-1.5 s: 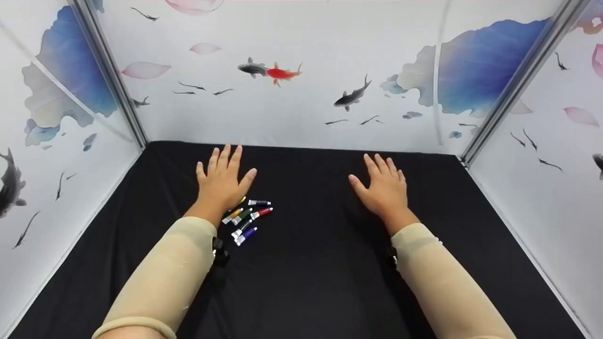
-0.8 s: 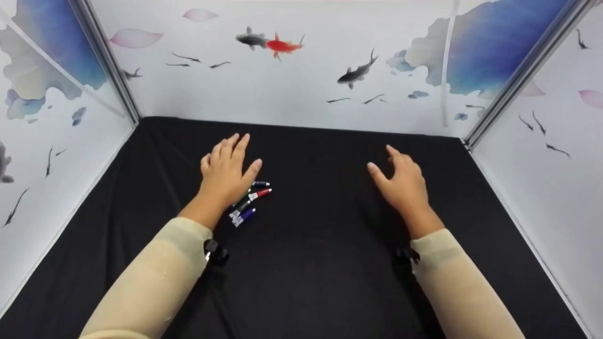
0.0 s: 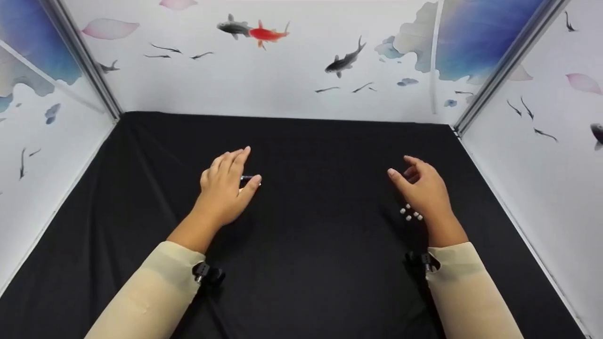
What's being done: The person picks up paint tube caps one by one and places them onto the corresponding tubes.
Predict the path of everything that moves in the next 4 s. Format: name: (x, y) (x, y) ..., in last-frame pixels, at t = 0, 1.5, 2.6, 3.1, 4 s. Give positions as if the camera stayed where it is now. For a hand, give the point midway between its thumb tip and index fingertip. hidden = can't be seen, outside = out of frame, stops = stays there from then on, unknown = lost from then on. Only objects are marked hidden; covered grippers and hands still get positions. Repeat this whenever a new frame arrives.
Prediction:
purple paint tube: hidden (236, 210) (242, 208) (256, 198) (290, 200)
small white cap: (402, 211) hidden (399, 205) (387, 195) (357, 195)
left hand: (260, 164) (245, 211) (251, 209) (264, 201) (297, 201)
right hand: (400, 166) (405, 211) (401, 207) (390, 196) (359, 197)

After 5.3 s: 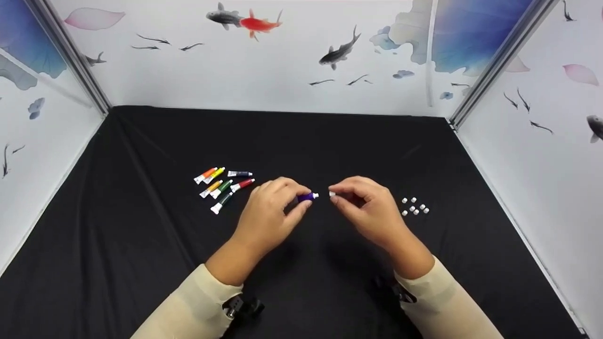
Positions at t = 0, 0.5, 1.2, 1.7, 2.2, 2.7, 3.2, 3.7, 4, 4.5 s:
small white cap: (332, 194) (324, 199) stops
right hand: (335, 196) (328, 202) (326, 205) (329, 206) (329, 204) (328, 206) (331, 210) (330, 205) stops

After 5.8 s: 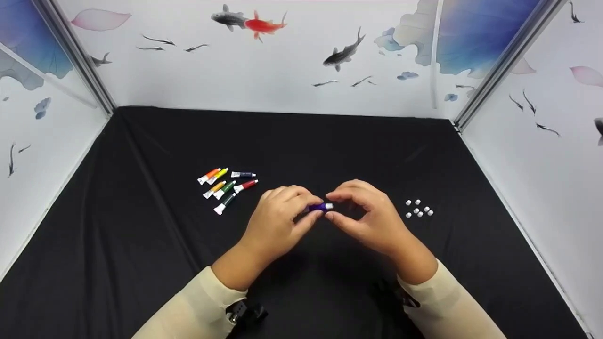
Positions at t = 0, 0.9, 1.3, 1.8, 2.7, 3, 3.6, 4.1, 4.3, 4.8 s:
purple paint tube: (316, 207) (316, 207) (317, 208) (321, 215) (325, 265) (324, 269) (323, 280) stops
small white cap: (329, 206) (328, 206) (329, 207) (334, 212) (337, 265) (335, 270) (335, 279) stops
left hand: (326, 208) (326, 209) (327, 210) (330, 216) (333, 266) (333, 270) (331, 281) (331, 283) (331, 283) (326, 267)
right hand: (331, 207) (332, 209) (331, 210) (346, 196) (388, 186) (395, 194) (406, 211) (409, 216) (413, 217) (415, 215)

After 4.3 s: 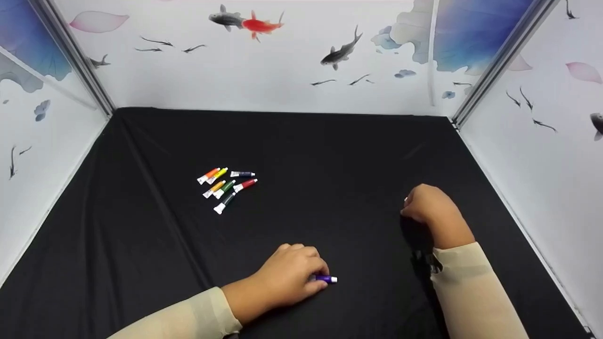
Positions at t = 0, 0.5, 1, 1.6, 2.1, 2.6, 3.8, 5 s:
dark green paint tube: (225, 202) (225, 202) (225, 202) (226, 201) (226, 200) (227, 200) (269, 191) (301, 191)
small white cap: hidden hidden hidden hidden hidden (380, 185) (364, 189) (337, 189)
left hand: (331, 280) (326, 265) (285, 215) (243, 195) (235, 199) (235, 200) (279, 190) (310, 192)
right hand: (412, 214) (413, 212) (399, 203) (393, 190) (388, 188) (384, 188) (368, 192) (342, 191)

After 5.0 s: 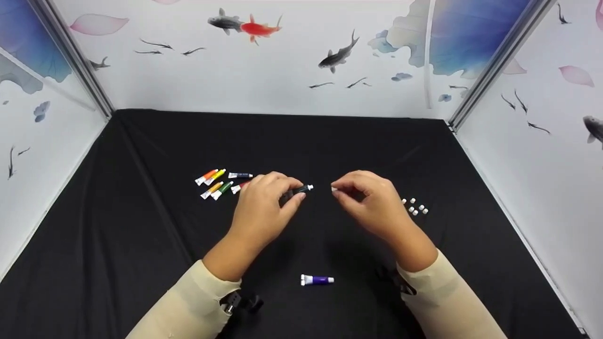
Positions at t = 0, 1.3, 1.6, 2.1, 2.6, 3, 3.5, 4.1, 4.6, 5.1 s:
dark green paint tube: (297, 191) (307, 194) (307, 195) stops
small white cap: (334, 189) (325, 192) stops
left hand: (306, 192) (315, 195) (317, 196) stops
right hand: (338, 192) (330, 195) stops

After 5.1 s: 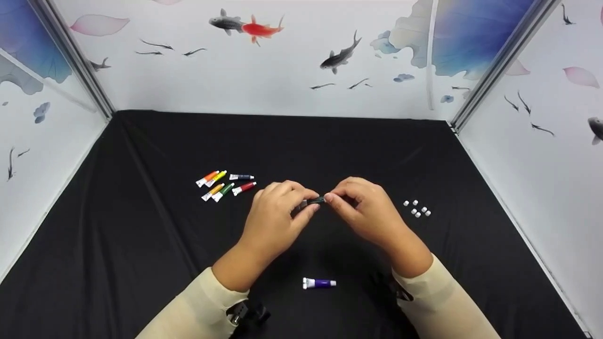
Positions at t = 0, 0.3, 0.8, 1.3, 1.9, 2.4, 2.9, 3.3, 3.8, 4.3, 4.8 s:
dark green paint tube: (313, 202) (313, 201) (313, 201) (314, 201) (314, 201) (315, 202) (316, 203) (317, 206) (320, 216) (317, 237) (317, 257)
small white cap: (326, 199) (326, 199) (327, 199) (327, 199) (326, 200) (326, 200) (327, 201) (329, 204) (333, 215) (332, 237) (329, 257)
left hand: (322, 202) (322, 202) (321, 201) (321, 202) (321, 202) (322, 203) (322, 204) (324, 208) (327, 217) (326, 239) (325, 258)
right hand: (332, 201) (331, 198) (330, 202) (330, 202) (329, 202) (330, 203) (334, 199) (351, 184) (374, 178) (392, 182) (401, 193)

